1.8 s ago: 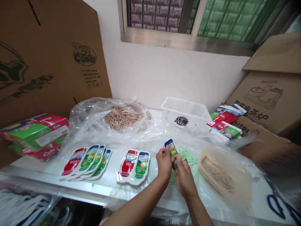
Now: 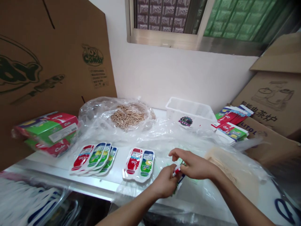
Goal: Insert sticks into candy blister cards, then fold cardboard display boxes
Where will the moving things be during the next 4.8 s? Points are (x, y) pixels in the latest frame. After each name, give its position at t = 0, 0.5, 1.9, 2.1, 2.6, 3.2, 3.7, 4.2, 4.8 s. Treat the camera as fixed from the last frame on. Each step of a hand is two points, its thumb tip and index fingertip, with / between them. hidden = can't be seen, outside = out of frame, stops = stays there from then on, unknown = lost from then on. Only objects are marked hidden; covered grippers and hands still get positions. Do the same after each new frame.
red and green twin-bottle candy pouch: (178, 176) (169, 176) (169, 187) (169, 186) (170, 188) (166, 186) (160, 174) (166, 171) (186, 156)
bunch of green sticks: (180, 163) (174, 161) (173, 162) (174, 161) (175, 163) (171, 168) hidden hidden hidden
bunch of brown sticks: hidden hidden hidden hidden hidden hidden (217, 170) (218, 169) (233, 171)
left hand: (182, 174)/(181, 177) (173, 164)/(173, 173) (174, 171)/(178, 171) (174, 170)/(178, 168) (175, 171)/(180, 175) (173, 178)/(172, 178) (168, 167)/(167, 172) (174, 162)/(173, 167) (192, 148)/(189, 153)
right hand: (185, 169)/(169, 159) (178, 160)/(177, 163) (175, 162)/(177, 168) (177, 163)/(178, 163) (179, 162)/(178, 160) (171, 171)/(166, 159) (221, 178)/(223, 175) (219, 170)/(220, 173) (232, 156)/(232, 163)

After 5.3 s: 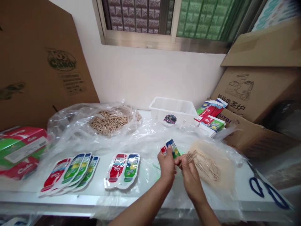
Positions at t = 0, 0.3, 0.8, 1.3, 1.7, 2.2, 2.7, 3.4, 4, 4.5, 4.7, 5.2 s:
red and green twin-bottle candy pouch: (170, 151) (167, 153) (162, 154) (162, 168) (160, 169) (160, 168) (166, 172) (159, 189) (158, 194) (157, 195) stops
bunch of brown sticks: (188, 158) (182, 161) (172, 158) (173, 156) (166, 161) (162, 163) (158, 163) (153, 162) (152, 161) (151, 163) stops
left hand: (171, 144)/(170, 152) (167, 147)/(167, 152) (169, 154)/(164, 154) (162, 161)/(162, 166) (165, 170)/(165, 170) (159, 167)/(158, 172) (157, 179)/(163, 174) (155, 170)/(160, 174) (154, 171)/(160, 175) (153, 173)/(159, 177) stops
right hand: (185, 159)/(179, 162) (179, 166)/(176, 170) (173, 154)/(167, 156) (173, 159)/(173, 163) (168, 164)/(166, 167) (167, 171)/(162, 160) (172, 175)/(162, 160) (156, 161)/(155, 167) (156, 162)/(157, 168) (154, 163)/(154, 168) (156, 164)/(157, 169) (156, 165)/(158, 170)

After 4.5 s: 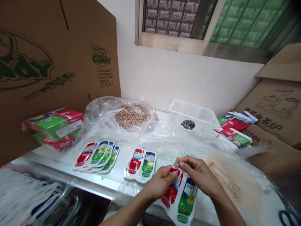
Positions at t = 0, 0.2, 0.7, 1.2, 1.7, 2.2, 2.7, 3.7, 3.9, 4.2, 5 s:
red and green twin-bottle candy pouch: (180, 195) (180, 195) (179, 195) (175, 187) (161, 164) (101, 155) (96, 153) stops
red and green twin-bottle candy pouch: (142, 163) (142, 163) (142, 163) (142, 163) (142, 163) (142, 163) (142, 168) (175, 187) (181, 202) (179, 207) (179, 212)
shallow beige plastic tray: (233, 181) (233, 181) (233, 181) (233, 181) (233, 181) hidden hidden (234, 179) (240, 181) (246, 187) (248, 189)
left hand: (180, 172)/(183, 178) (179, 173)/(183, 178) (178, 173)/(182, 179) (176, 174)/(176, 179) (158, 175)/(156, 151) (99, 148)/(95, 136) (136, 161)/(129, 158) (178, 182)/(174, 186) (186, 192)/(183, 196) (186, 201)/(184, 204) (185, 203)/(184, 206)
right hand: (181, 164)/(179, 168) (182, 165)/(181, 170) (181, 166)/(183, 171) (179, 168)/(176, 165) (175, 164)/(172, 161) (113, 147)/(113, 149) (143, 155)/(142, 156) (194, 162)/(192, 164) (210, 170)/(210, 177) (212, 177)/(210, 182) (200, 162)/(196, 158)

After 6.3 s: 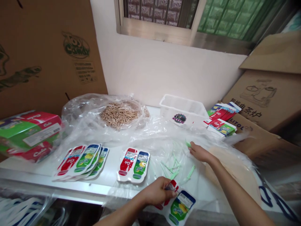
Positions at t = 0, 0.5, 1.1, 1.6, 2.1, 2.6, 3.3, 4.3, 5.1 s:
red and green twin-bottle candy pouch: (174, 202) (159, 156) (159, 153) (161, 159) (164, 167) (164, 164) (165, 165) (162, 182) (161, 184)
bunch of green sticks: (189, 145) (184, 154) (185, 153) (185, 156) (183, 155) (180, 161) (175, 164) (168, 160) (164, 159)
left hand: (180, 196)/(175, 199) (159, 151)/(159, 154) (161, 151)/(160, 154) (164, 152)/(163, 158) (168, 156)/(166, 161) (169, 163)/(166, 166) (162, 167)/(167, 164) (169, 169)/(167, 173) (166, 169)/(167, 170)
right hand: (189, 150)/(189, 150) (183, 152)/(181, 151) (183, 153)/(182, 154) (182, 156)/(180, 156) (181, 157)/(178, 158) (180, 165)/(182, 171) (178, 169)/(180, 173) (170, 161)/(174, 169) (173, 160)/(173, 164)

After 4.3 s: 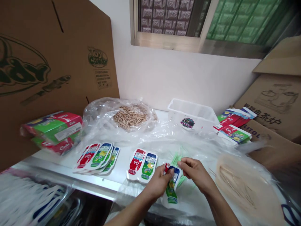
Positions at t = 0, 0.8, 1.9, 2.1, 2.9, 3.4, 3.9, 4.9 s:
red and green twin-bottle candy pouch: (170, 182) (169, 184) (171, 188) (171, 188) (172, 191) (171, 190) (173, 178) (152, 166)
bunch of green sticks: (176, 161) (173, 160) (174, 162) (175, 163) (176, 163) (178, 166) (184, 168) (159, 145)
left hand: (177, 170)/(175, 174) (174, 169)/(175, 172) (174, 171)/(177, 174) (175, 170)/(179, 173) (175, 172)/(179, 172) (176, 174)/(178, 179) (180, 176)/(180, 176) (156, 155)/(156, 159)
right hand: (178, 162)/(182, 171) (181, 161)/(181, 166) (179, 164)/(180, 165) (179, 162)/(178, 160) (180, 163)/(180, 160) (182, 161)/(181, 162) (207, 153)/(201, 151) (219, 160)/(217, 163)

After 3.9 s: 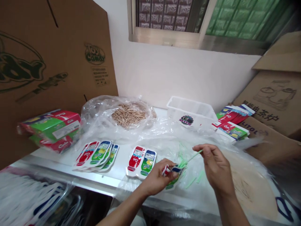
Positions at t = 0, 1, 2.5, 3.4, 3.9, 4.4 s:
red and green twin-bottle candy pouch: (171, 174) (151, 162) (164, 161) (180, 157) (177, 159) (175, 164)
bunch of green sticks: (182, 164) (158, 142) hidden hidden hidden hidden
bunch of brown sticks: hidden (227, 175) (246, 181) (194, 160) (179, 164) (180, 160)
left hand: (178, 172)/(179, 172) (154, 152)/(154, 156) (167, 154)/(166, 157) (182, 152)/(182, 158) (176, 158)/(177, 161) (178, 167)/(179, 164)
right hand: (205, 149)/(199, 147) (217, 156)/(215, 159) (240, 162)/(245, 168) (191, 163)/(188, 165) (190, 167)/(184, 168) (192, 168)/(180, 157)

